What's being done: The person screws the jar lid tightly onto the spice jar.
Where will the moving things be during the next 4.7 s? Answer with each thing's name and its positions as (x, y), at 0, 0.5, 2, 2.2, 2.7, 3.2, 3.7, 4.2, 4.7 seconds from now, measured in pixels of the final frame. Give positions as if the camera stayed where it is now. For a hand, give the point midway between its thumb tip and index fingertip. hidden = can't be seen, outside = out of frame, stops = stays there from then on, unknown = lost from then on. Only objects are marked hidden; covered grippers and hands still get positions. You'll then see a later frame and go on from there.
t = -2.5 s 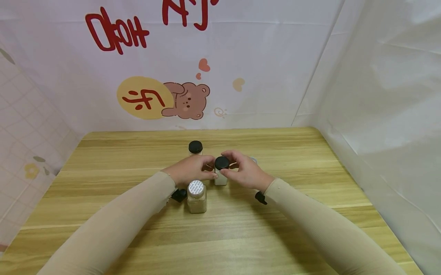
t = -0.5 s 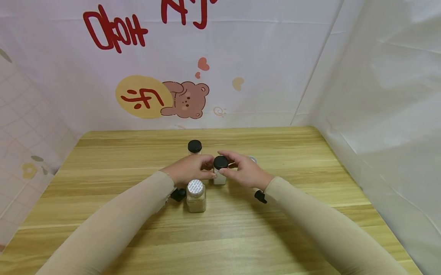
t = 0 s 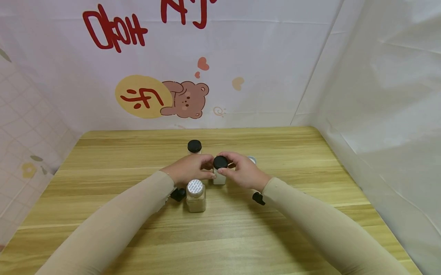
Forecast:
left hand: (217, 174) (217, 175) (198, 169) (193, 168) (192, 183) (196, 191) (198, 195) (199, 196) unknown
right hand: (216, 165) (216, 166) (225, 163) (233, 161) (249, 159) (252, 161) stops

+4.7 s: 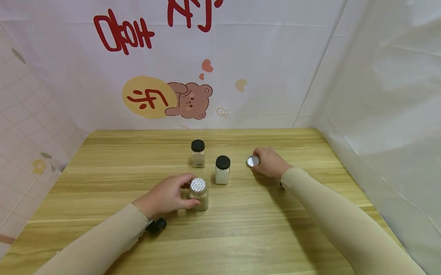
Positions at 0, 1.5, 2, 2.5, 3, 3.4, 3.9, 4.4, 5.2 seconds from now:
silver jar lid: (254, 161) (229, 178) (217, 184) (214, 186) (214, 184) (213, 184) (211, 182) (205, 182) (198, 184)
right hand: (254, 164) (232, 181) (218, 186) (215, 189) (215, 188) (215, 187) (211, 187) (206, 187) (199, 191)

